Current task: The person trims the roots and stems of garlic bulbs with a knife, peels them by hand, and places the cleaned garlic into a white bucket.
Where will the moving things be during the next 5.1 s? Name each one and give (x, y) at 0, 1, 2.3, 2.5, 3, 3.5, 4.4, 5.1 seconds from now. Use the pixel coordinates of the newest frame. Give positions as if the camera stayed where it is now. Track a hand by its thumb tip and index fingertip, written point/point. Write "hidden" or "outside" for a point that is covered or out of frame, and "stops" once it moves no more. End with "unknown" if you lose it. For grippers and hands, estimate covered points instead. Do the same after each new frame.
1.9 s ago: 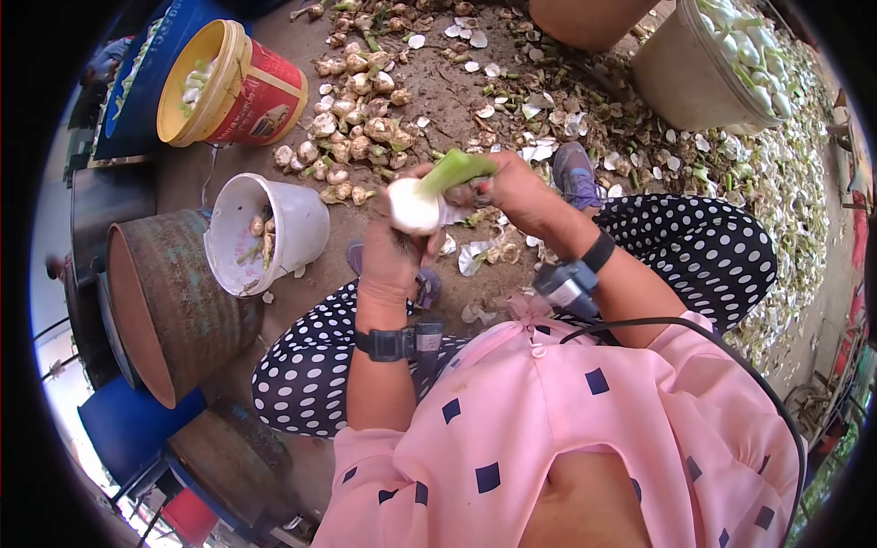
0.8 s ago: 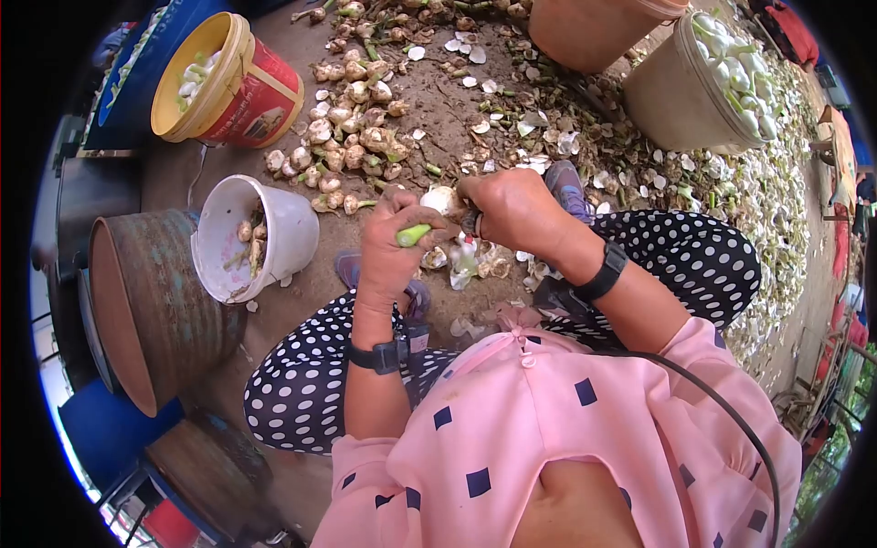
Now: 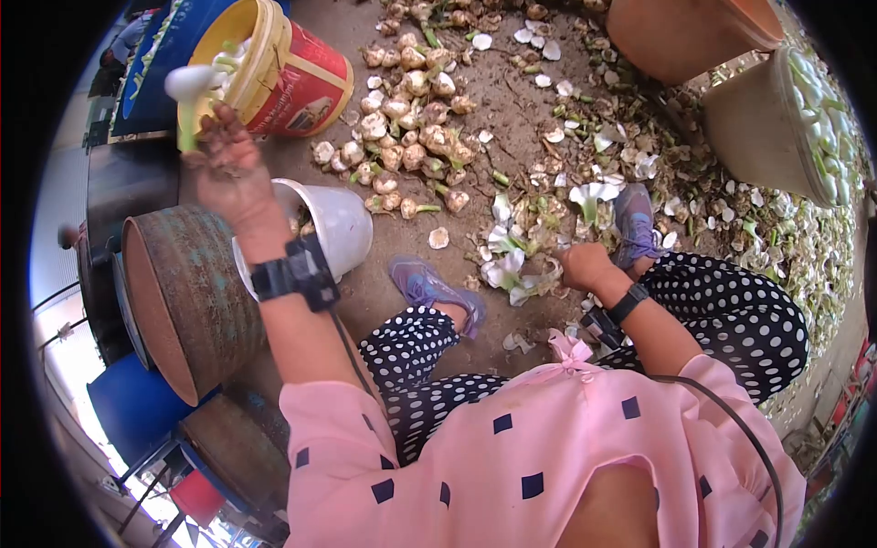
small knife with red-tipped handle: (555, 253) (592, 223) (625, 311) (613, 293) (560, 303) (631, 242) (466, 318) (487, 222)
garlic bulb with green stem: hidden (546, 225) (516, 278) (516, 291) (528, 298) (500, 207) (363, 166) (363, 166)
left hand: (210, 143)/(224, 127) (569, 242)/(549, 193) (499, 287)/(516, 260) (501, 300)/(518, 285) (537, 315)/(520, 288) (461, 203)/(478, 191) (381, 206)/(382, 189) (471, 211)/(469, 200)
right hand: (562, 277)/(568, 266) (572, 212)/(559, 196) (606, 300)/(592, 258) (593, 291)/(600, 244) (577, 304)/(572, 284) (593, 232)/(548, 217) (475, 325)/(465, 315) (479, 226)/(474, 203)

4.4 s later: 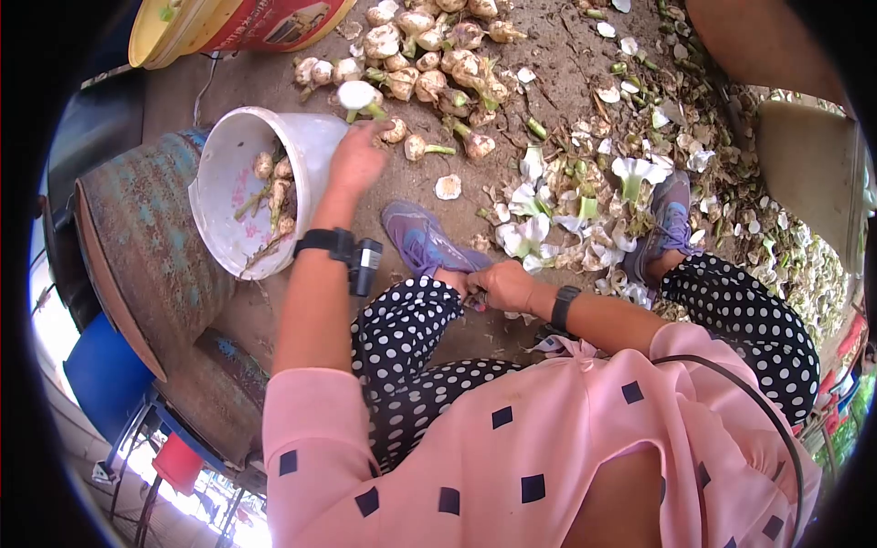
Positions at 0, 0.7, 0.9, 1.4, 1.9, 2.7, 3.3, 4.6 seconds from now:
small knife with red-tipped handle: (476, 292) (556, 206) (641, 243) (660, 320) (672, 318) (663, 310) (656, 305) (597, 185)
garlic bulb with green stem: hidden (531, 176) (598, 246) (616, 322) (616, 310) (602, 297) (648, 318) hidden
left hand: (384, 146)/(388, 123) (541, 189)/(539, 172) (621, 280)/(609, 213) (631, 339)/(625, 278) (601, 282)/(623, 261) (569, 298)/(571, 275) (623, 327)/(637, 326) (538, 142)/(538, 125)
right hand: (486, 301)/(475, 287) (547, 211)/(541, 175) (620, 240)/(606, 214) (647, 322)/(638, 301) (648, 322)/(639, 305) (658, 297)/(664, 273) (667, 307)/(660, 285) (584, 179)/(572, 155)

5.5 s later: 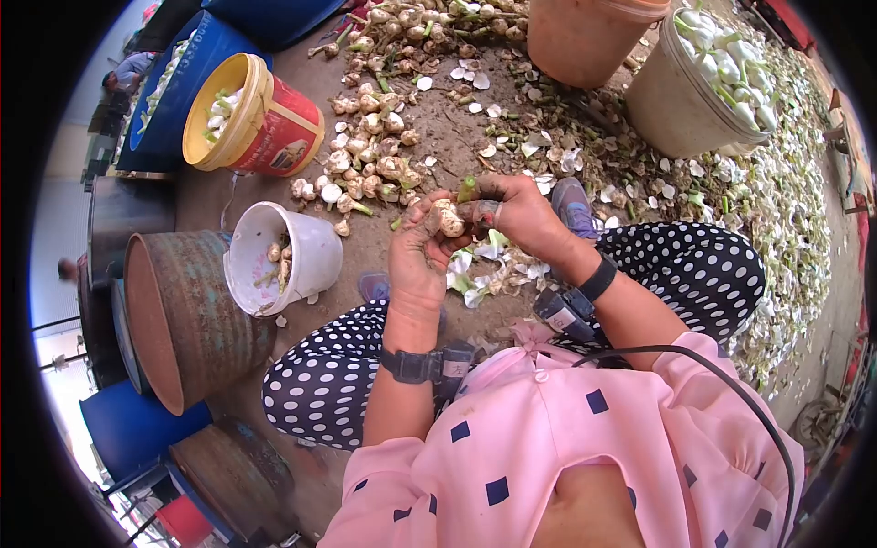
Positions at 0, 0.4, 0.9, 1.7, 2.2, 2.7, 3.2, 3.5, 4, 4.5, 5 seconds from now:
small knife with red-tipped handle: (482, 215) (490, 212) (468, 227) (466, 226) (492, 224) (491, 194) (477, 193) (474, 202) (487, 188) (488, 166) (460, 152)
garlic bulb with thin green stem: (447, 218) (410, 221) (427, 223) (430, 222) (436, 236) (452, 191) (453, 185) (455, 194) (445, 197) (484, 145) hidden
left hand: (433, 209)/(442, 196) (393, 202)/(414, 194) (429, 224)/(424, 196) (440, 230)/(420, 203) (429, 226)/(432, 218) (435, 181)/(436, 176) (441, 200)/(453, 179) (441, 211)/(455, 188) (429, 189)/(427, 181) (434, 170)/(426, 158) (382, 177)/(376, 173)
right hand: (466, 210)/(457, 203) (471, 217)/(455, 193) (454, 223)/(448, 215) (462, 215)/(451, 195) (462, 229)/(452, 218) (465, 194)/(464, 184) (467, 192)/(476, 194) (480, 202)/(481, 199) (479, 193)/(478, 195) (482, 151)/(478, 130) (450, 153)/(448, 140)

